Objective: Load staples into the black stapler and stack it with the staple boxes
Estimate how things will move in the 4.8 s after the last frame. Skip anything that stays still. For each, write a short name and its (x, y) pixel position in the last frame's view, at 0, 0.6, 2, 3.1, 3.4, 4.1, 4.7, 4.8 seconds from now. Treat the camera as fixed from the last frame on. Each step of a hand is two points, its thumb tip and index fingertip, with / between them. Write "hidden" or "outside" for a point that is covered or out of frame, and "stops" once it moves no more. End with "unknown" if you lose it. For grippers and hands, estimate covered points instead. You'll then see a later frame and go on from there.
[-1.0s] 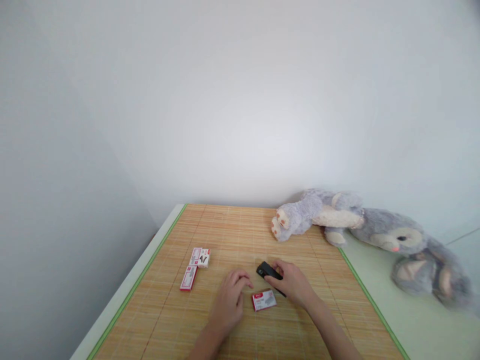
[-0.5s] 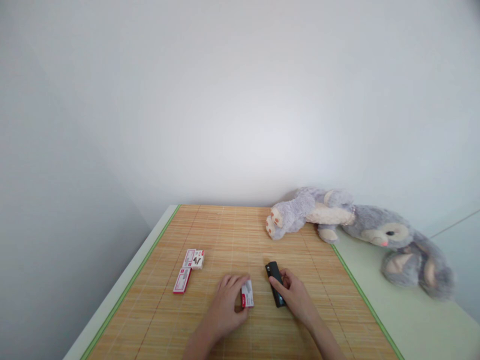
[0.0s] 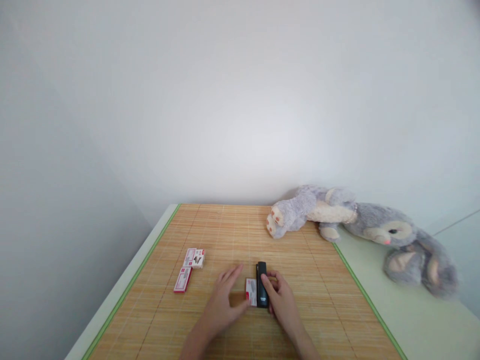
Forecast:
red-bordered white staple box: (182, 279) (195, 286) (250, 293) (251, 292) (251, 292) hidden hidden hidden
red-bordered white staple box: (189, 257) (189, 257) (189, 257) (180, 266) (201, 278) (252, 292) stops
small white box with black picture: (198, 259) (198, 259) (198, 259) (198, 259) (198, 259) (198, 259) (204, 264) (212, 264)
left hand: (239, 298)/(240, 267) (197, 291)/(197, 273) (252, 307)/(246, 274) (188, 283)/(174, 272) (198, 291)/(192, 277) (246, 309)/(259, 269) (211, 257)/(212, 257) (211, 256)/(212, 256)
right hand: (264, 276)/(263, 278) (268, 277)/(264, 276) (268, 280)/(265, 275) (267, 280)/(264, 276) (267, 280)/(264, 276) (267, 281)/(264, 276) (276, 282)/(271, 276) (278, 285)/(272, 279)

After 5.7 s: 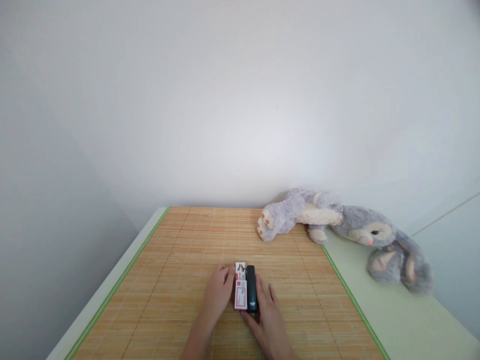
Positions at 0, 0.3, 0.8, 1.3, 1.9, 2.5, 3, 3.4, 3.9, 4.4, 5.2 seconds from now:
black stapler: (251, 288) (251, 288) (288, 284) (314, 284) stops
red-bordered white staple box: (241, 294) (242, 294) (281, 289) (307, 289) stops
small white box with black picture: (240, 271) (240, 272) (275, 268) (298, 268) stops
left hand: (236, 267)/(239, 266) (239, 282)/(234, 263) (277, 281)/(267, 261) (296, 291)/(290, 261) (293, 304)/(291, 268) (229, 306)/(226, 277) (230, 309)/(229, 278) (242, 309)/(237, 279) (241, 308)/(237, 278) (241, 308)/(237, 278) (243, 302)/(238, 275)
right hand: (248, 312)/(254, 278) (250, 313)/(255, 276) (288, 308)/(287, 273) (312, 307)/(312, 274) (312, 308)/(316, 274) (254, 314)/(258, 285) (255, 305)/(258, 279) (254, 303)/(259, 277) unknown

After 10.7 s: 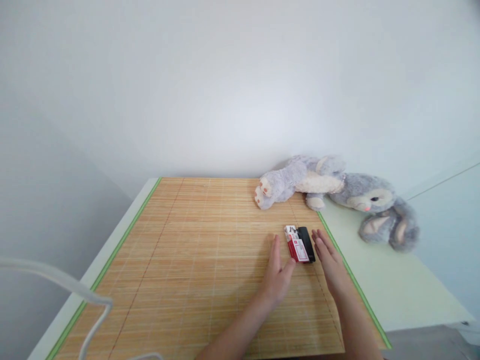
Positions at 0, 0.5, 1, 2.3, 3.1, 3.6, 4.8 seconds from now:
black stapler: (307, 244) (251, 252) (253, 255) (267, 255) (243, 248) (259, 249) (260, 249)
grey and white staple box with red end: hidden hidden hidden (228, 259) (224, 265) (221, 268) (250, 266)
red-bordered white staple box: (300, 250) (241, 255) (226, 260) (209, 228) stops
small white box with black picture: (292, 233) (241, 238) (229, 242) (232, 231) stops
left hand: (291, 260)/(277, 238) (241, 252)/(237, 235) (227, 270)/(223, 242) (229, 268)/(232, 249) (231, 279)/(232, 255) (224, 278)/(221, 256) (234, 279)/(234, 262)
right hand: (321, 239)/(319, 230) (257, 247)/(253, 238) (254, 248)/(253, 242) (267, 260)/(266, 247) (250, 250)/(245, 240) (289, 256)/(287, 240) (263, 261)/(266, 273)

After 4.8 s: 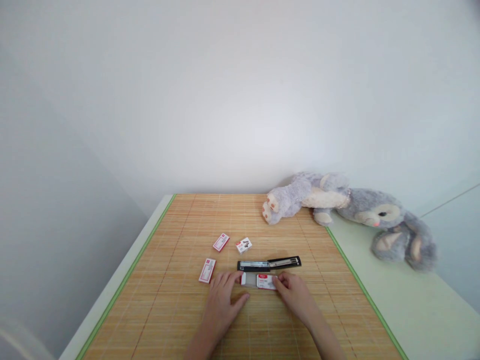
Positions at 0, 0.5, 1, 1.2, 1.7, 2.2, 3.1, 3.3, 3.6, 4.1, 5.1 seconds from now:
black stapler: (269, 264) (268, 263) (268, 258) (268, 260) (268, 260) (268, 260) (267, 261) (256, 262) (250, 265) (261, 262) (241, 248)
grey and white staple box with red end: (261, 281) (257, 284) (249, 281) (250, 282) (248, 285) (261, 285) (255, 285) (253, 285) (253, 283) (219, 275) (221, 266)
small white box with black picture: (244, 245) (244, 245) (244, 245) (244, 245) (244, 245) (244, 245) (244, 245) (244, 245) (244, 245) (244, 245) (225, 246)
left hand: (245, 294)/(245, 277) (246, 292)/(240, 265) (244, 290)/(241, 269) (245, 294)/(246, 276) (244, 292)/(246, 281) (246, 296)/(247, 282) (256, 291)/(253, 270) (256, 290)/(253, 270) (253, 293)/(253, 279) (220, 277)/(213, 271) (222, 267)/(222, 246)
right hand: (273, 276)/(276, 289) (260, 266)/(258, 269) (245, 263)/(247, 265) (253, 276)/(252, 278) (255, 285)/(250, 286) (276, 296)/(269, 281) (289, 260)/(286, 252) (265, 263)/(263, 254) (251, 271)/(249, 265) (261, 266)/(260, 260) (235, 247)/(237, 238)

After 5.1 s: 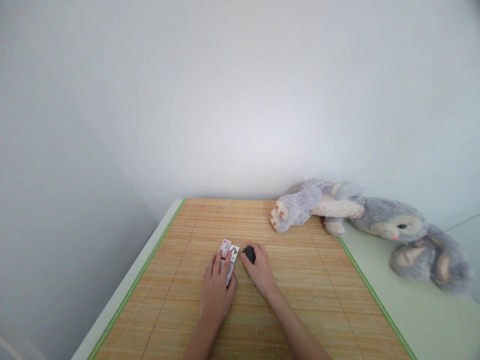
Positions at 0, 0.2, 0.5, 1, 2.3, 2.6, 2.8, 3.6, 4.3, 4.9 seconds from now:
black stapler: (250, 256) (252, 266) (239, 267) (211, 268) stops
grey and white staple box with red end: (229, 273) (231, 271) (230, 269) (202, 273) (200, 274) stops
red-bordered white staple box: (219, 269) (220, 268) (220, 266) hidden hidden (187, 277) stops
red-bordered white staple box: (224, 248) (225, 248) (224, 248) (195, 255) stops
small white box with black picture: (234, 253) (234, 252) (233, 252) (204, 257) stops
left hand: (231, 274)/(231, 252) (232, 272)/(230, 253) (228, 271)/(229, 252) (200, 275)/(201, 259) (195, 273)/(198, 258) (204, 298)/(210, 280) (241, 305)/(247, 283) (256, 300)/(256, 275) stops
right hand: (244, 255)/(246, 245) (252, 269)/(254, 261) (245, 292)/(241, 274) (213, 291)/(214, 271) (213, 292)/(216, 267) (255, 301)/(254, 276) (276, 311)/(280, 283) (278, 307)/(277, 280) stops

